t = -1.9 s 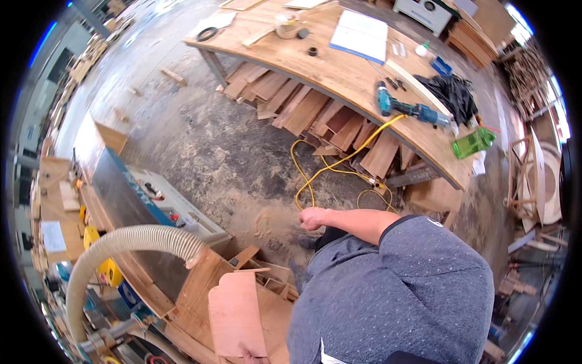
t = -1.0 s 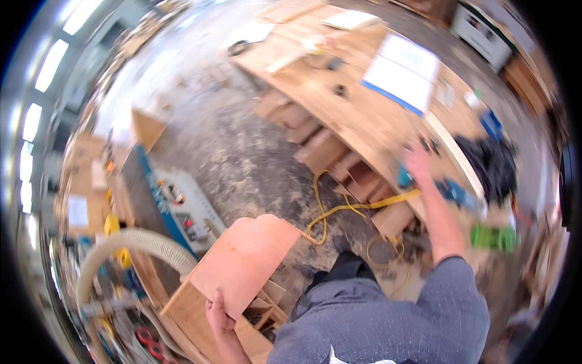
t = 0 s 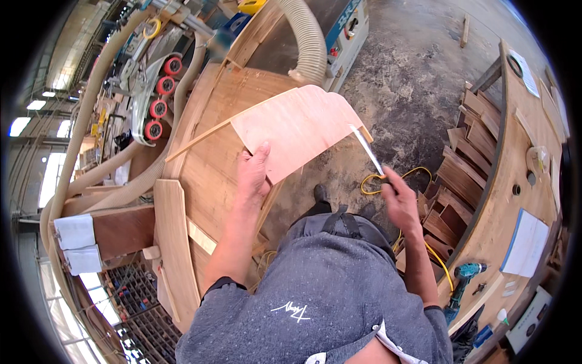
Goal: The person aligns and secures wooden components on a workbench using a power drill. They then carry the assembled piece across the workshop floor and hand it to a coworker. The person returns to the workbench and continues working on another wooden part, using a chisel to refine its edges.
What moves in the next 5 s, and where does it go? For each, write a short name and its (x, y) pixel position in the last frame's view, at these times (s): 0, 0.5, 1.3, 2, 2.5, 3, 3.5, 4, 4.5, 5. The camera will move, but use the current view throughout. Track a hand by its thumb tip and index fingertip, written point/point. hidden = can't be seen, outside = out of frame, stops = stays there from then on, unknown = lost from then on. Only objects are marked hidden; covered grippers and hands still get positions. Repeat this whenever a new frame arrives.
pinkish plywood panel with attached wooden strips: (296, 129) (227, 145) (226, 152) (228, 152) (228, 153) (228, 152) (229, 153) (230, 152) (228, 150) (226, 148)
long screwdriver with black and yellow handle: (374, 160) (280, 147) (263, 135) (266, 141) (267, 139) (269, 136) (277, 132) (256, 154) (269, 136) (222, 159)
left hand: (268, 144)/(266, 135) (224, 162)/(217, 155) (218, 165)/(216, 159) (221, 168)/(217, 163) (222, 169)/(217, 163) (221, 168)/(217, 163) (222, 170)/(219, 166) (224, 168)/(221, 164) (225, 162)/(225, 159) (224, 162)/(226, 161)
right hand: (386, 186)/(387, 170) (293, 162)/(291, 153) (276, 147)/(276, 141) (274, 152)/(276, 146) (277, 155)/(277, 144) (279, 151)/(280, 138) (283, 143)/(289, 142) (268, 163)/(275, 162) (274, 147)/(279, 145) (239, 164)/(229, 157)

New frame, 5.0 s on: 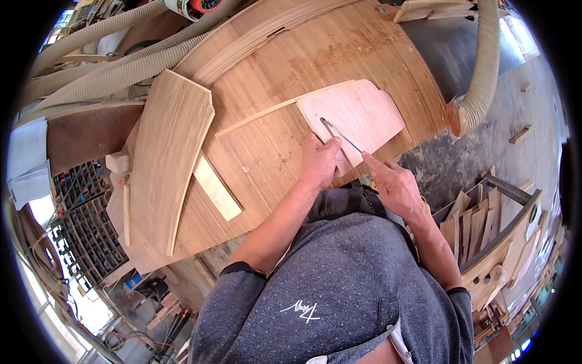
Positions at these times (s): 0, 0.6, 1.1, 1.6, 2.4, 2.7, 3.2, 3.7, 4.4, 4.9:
pinkish plywood panel with attached wooden strips: (351, 120) (350, 116) (355, 118) (354, 120) (358, 124) (358, 124) (355, 122) (348, 94) (353, 78) (357, 92)
long screwdriver with black and yellow handle: (351, 144) (348, 138) (351, 137) (354, 135) (364, 135) (370, 135) (362, 170) (394, 113) (406, 82) (415, 153)
left hand: (338, 137)/(337, 135) (343, 139)/(345, 126) (343, 139)/(342, 126) (342, 136)/(342, 120) (344, 140)/(340, 119) (341, 137)/(338, 118) (328, 122)/(326, 112) (351, 121)/(332, 101) (322, 77)/(331, 76) (355, 113)/(359, 116)
right hand: (377, 174)/(368, 154) (378, 171)/(367, 149) (377, 173)/(366, 150) (379, 168)/(370, 149) (393, 159)/(380, 146) (394, 154)/(381, 144) (387, 188)/(378, 181) (374, 137)/(376, 141) (396, 115)/(396, 105) (409, 178)/(414, 152)

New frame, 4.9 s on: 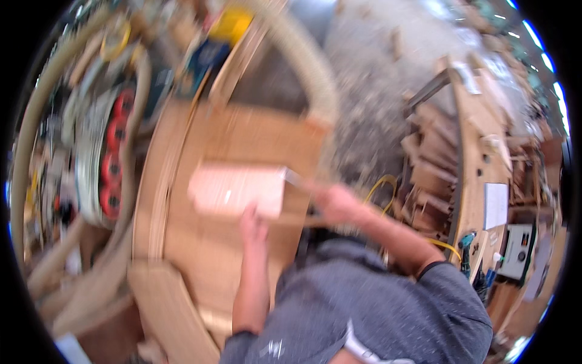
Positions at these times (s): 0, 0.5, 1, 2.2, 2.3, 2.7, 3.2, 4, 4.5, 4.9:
pinkish plywood panel with attached wooden strips: (239, 190) (238, 192) (240, 192) (239, 192) (239, 191) (238, 195) (235, 196) (208, 191) (217, 188) (219, 171)
long screwdriver with black and yellow handle: (307, 186) (303, 211) (302, 192) hidden hidden (301, 167) (306, 189) (410, 223) (444, 220) (476, 216)
left hand: (252, 204)/(256, 203) (261, 201)/(252, 198) (264, 202)/(253, 195) (261, 208)/(264, 207) (262, 208)/(264, 206) (263, 210)/(259, 204) (261, 218)/(254, 209) (205, 211)/(205, 206) (211, 208)/(203, 202) (245, 176)/(234, 167)
right hand: (322, 204)/(306, 186) (325, 226)/(312, 213) (317, 209)/(308, 196) (297, 164)/(297, 165) (295, 164)/(295, 164) (312, 172)/(300, 166) (318, 196)/(313, 193) (403, 228)/(406, 225) (441, 219)/(442, 220) (455, 218)/(456, 217)

